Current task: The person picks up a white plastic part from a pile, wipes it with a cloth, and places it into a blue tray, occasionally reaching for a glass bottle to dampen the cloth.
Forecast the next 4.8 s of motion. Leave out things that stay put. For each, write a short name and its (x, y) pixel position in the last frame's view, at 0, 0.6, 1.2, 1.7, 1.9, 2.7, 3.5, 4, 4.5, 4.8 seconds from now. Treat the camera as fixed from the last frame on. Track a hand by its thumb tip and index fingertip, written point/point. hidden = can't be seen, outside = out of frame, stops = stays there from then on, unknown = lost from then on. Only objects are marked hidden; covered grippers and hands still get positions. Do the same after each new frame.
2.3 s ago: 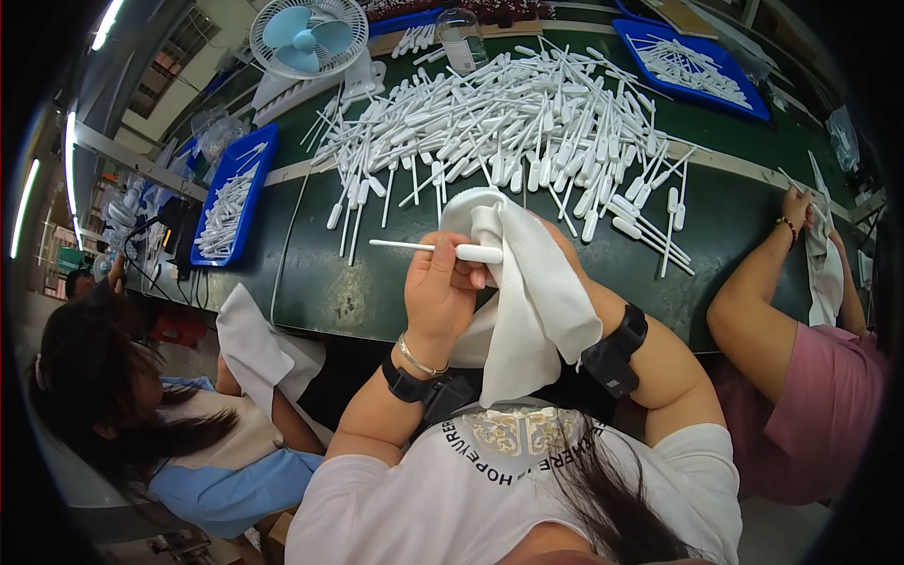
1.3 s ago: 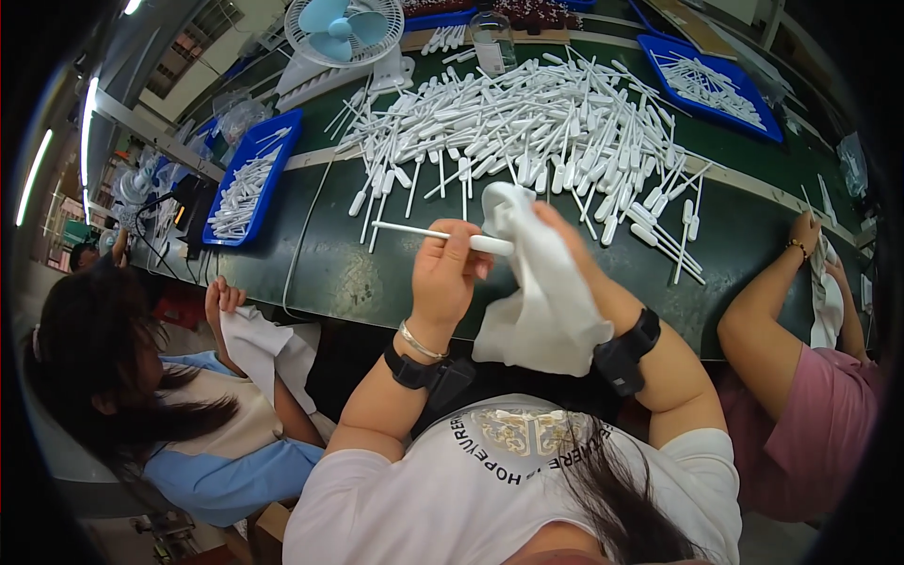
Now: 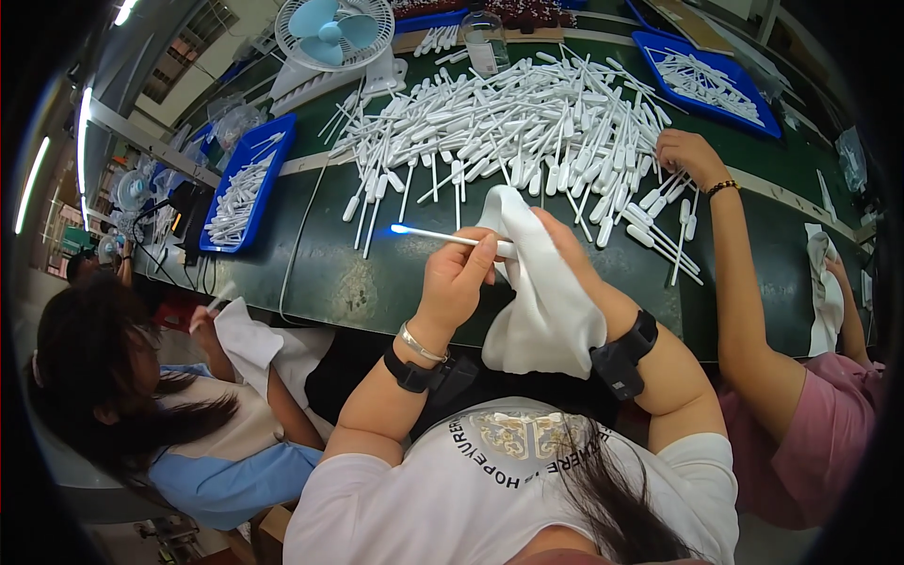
white wiping cloth: (540, 294) (536, 297) (522, 295) (532, 290) (543, 279) (536, 295) (537, 287) (523, 315) (529, 309) (527, 307)
white long-stemmed plastic part: (458, 239) (459, 259) (461, 259) (500, 264) (466, 249) (459, 241) (445, 291) (447, 254) (516, 253) (498, 231)
left hand: (486, 243)/(498, 243) (500, 263)/(505, 253) (486, 263)/(493, 253) (507, 263)/(509, 247) (488, 256)/(495, 243) (472, 241)/(486, 238) (458, 292)/(468, 279) (465, 254)/(469, 245) (522, 266)/(521, 250) (519, 253)/(518, 237)
right hand: (521, 221)/(508, 234) (511, 238)/(506, 236) (515, 239)/(512, 230) (522, 226)/(519, 215) (542, 204)/(530, 200) (530, 222)/(516, 222) (537, 214)/(520, 212) (509, 240)/(503, 244) (505, 231)/(501, 236) (503, 226)/(492, 230)

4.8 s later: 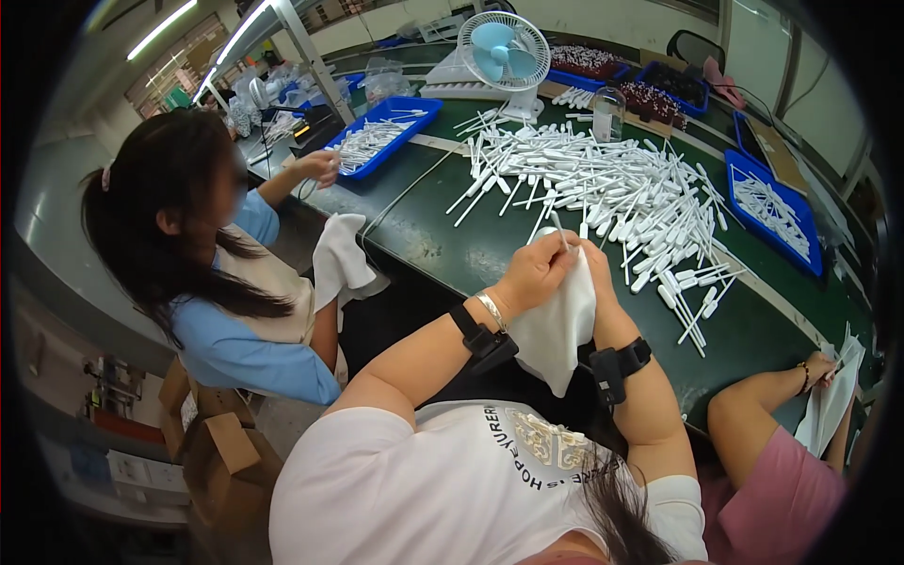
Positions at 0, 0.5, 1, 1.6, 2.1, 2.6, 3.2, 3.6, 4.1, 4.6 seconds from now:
white wiping cloth: (559, 314) (566, 318) (563, 297) (566, 299) (557, 312) (556, 317) (565, 302) (571, 274) (565, 267) (561, 271)
white long-stemmed plastic part: (564, 237) (588, 273) hidden hidden hidden hidden hidden hidden hidden hidden
white long-stemmed plastic part: hidden hidden hidden (585, 217) (585, 217) (586, 226) (542, 215) (520, 211) (530, 218) (531, 226)
left hand: (572, 260)/(576, 248) (584, 263)/(589, 263) (405, 129)/(402, 128) (473, 134)/(476, 134) (557, 203)/(561, 202) (589, 244)/(577, 218) (534, 232)/(536, 232) (517, 233)/(525, 233) (530, 252)/(535, 247) (530, 255)/(533, 256)
right hand: (568, 243)/(558, 244) (589, 245)/(582, 239) (577, 257)/(570, 263) (574, 262)/(571, 270) (552, 264)/(550, 272) (544, 263)/(542, 271) (563, 251)/(558, 257) (617, 230)/(594, 224) (621, 231)/(585, 219) (600, 234)/(580, 224)

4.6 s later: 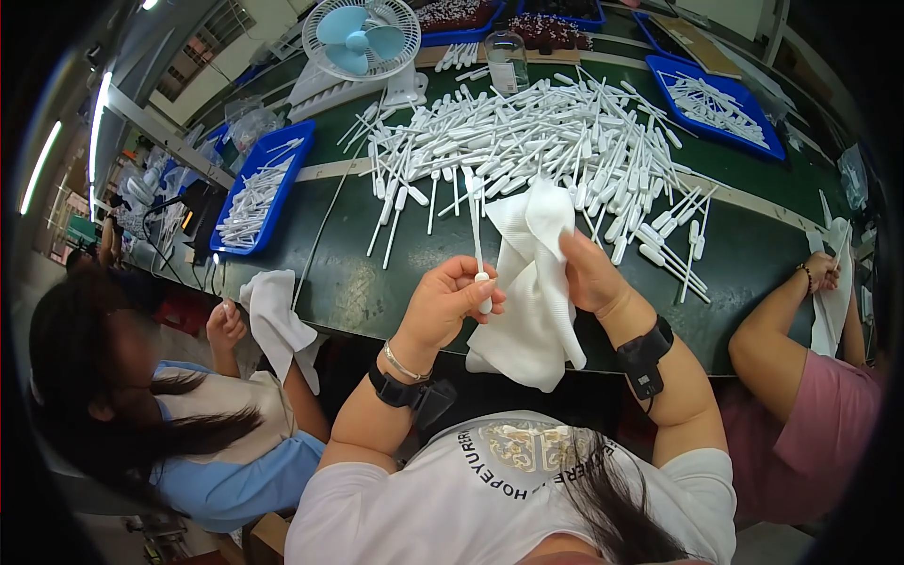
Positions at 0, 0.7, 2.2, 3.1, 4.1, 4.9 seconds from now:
white wiping cloth: (531, 285) (527, 295) (531, 263) (525, 259) (528, 272) (529, 295)
white long-stemmed plastic part: (477, 251) (472, 251) (540, 217) hidden (506, 252) (512, 218)
left hand: (487, 281)/(490, 278) (488, 278)/(488, 277) (533, 246)/(525, 236) (533, 277)/(532, 264) (466, 276)/(478, 284) (514, 222)/(525, 227)
right hand: (565, 227)/(531, 215) (533, 254)/(560, 248) (547, 247)/(542, 215) (543, 258)/(535, 232) (540, 266)/(535, 232) (534, 251)/(515, 243)

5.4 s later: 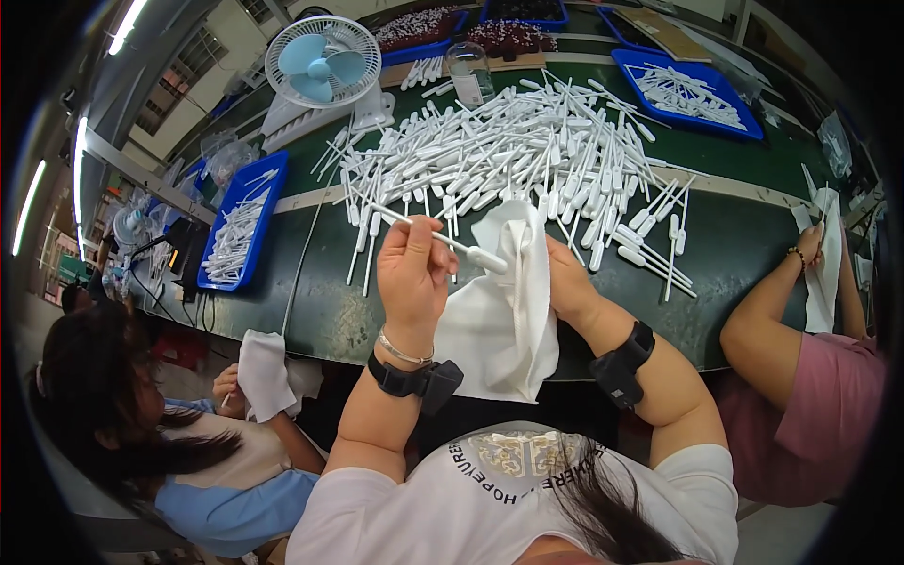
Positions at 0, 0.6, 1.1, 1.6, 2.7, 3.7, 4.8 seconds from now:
white wiping cloth: (506, 304) (507, 306) (508, 311) (513, 329) (502, 306) (509, 341) (534, 267)
white long-stemmed plastic part: (441, 237) (447, 233) (451, 233) (530, 282) hidden hidden hidden
left hand: (416, 223)/(431, 230) (425, 211)/(431, 223) (441, 219)/(450, 229) (508, 281)/(519, 275) (260, 179)/(254, 178) (463, 206)/(457, 198) (510, 242)/(501, 246)
right hand: (517, 250)/(499, 243) (523, 246)/(505, 238) (515, 257)/(497, 245) (523, 251)/(506, 249) (520, 266)/(506, 257) (496, 312)/(489, 316) (577, 214)/(549, 200)

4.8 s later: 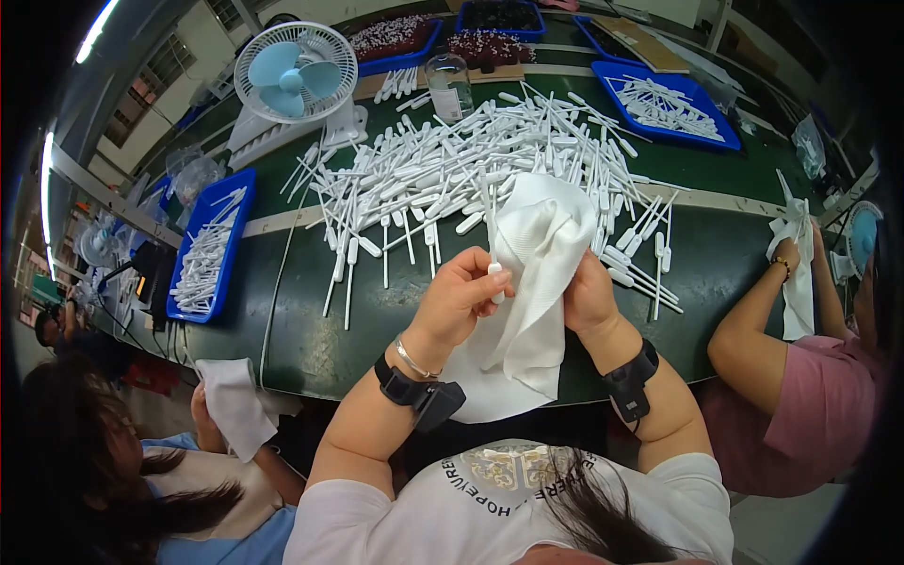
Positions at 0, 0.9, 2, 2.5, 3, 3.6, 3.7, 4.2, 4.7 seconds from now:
white wiping cloth: (525, 294) (545, 297) (540, 292) (547, 283) (537, 294) (510, 345) stops
white long-stemmed plastic part: (493, 249) (529, 281) hidden (490, 242) (502, 257) (482, 277) (481, 276) (488, 275) (432, 256)
left hand: (503, 271)/(492, 275) (524, 296)/(528, 295) (493, 273)/(500, 273) (463, 252)/(477, 269) (481, 255)/(501, 281) (495, 267)/(507, 256) (505, 276)/(520, 264) (499, 280)/(513, 273) (404, 237)/(424, 244)
right hand: (568, 238)/(539, 224) (574, 236)/(569, 213) (579, 222)/(573, 206) (579, 237)/(560, 226) (557, 247)/(540, 235) (515, 293)/(503, 285) (510, 307)/(495, 293) (517, 300)/(497, 291) (500, 282)/(500, 279)

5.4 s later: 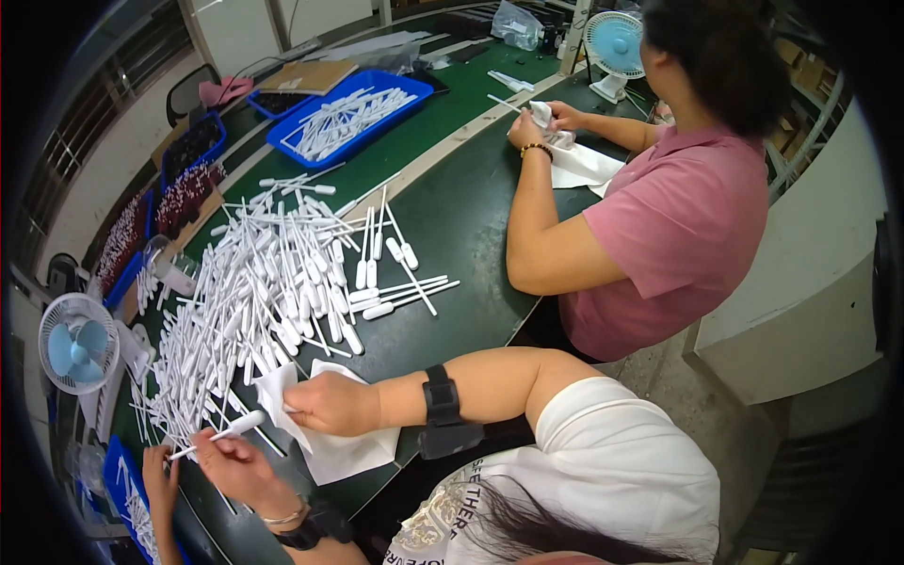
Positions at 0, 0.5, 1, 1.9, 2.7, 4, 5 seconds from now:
white long-stemmed plastic part: (218, 436) (233, 432) (234, 426) (258, 444) (203, 456) hidden hidden
left hand: (205, 434)/(218, 433) (206, 434)/(219, 433) (235, 417)/(253, 418) (264, 431)/(263, 430) (206, 456)/(216, 445) (144, 505)/(143, 504) (216, 443)/(209, 449)
right hand: (291, 420)/(298, 408) (290, 412)/(290, 409) (296, 439)/(279, 427) (291, 407)/(276, 407) (298, 373)/(282, 390) (301, 362)/(282, 374) (285, 372)/(273, 376)

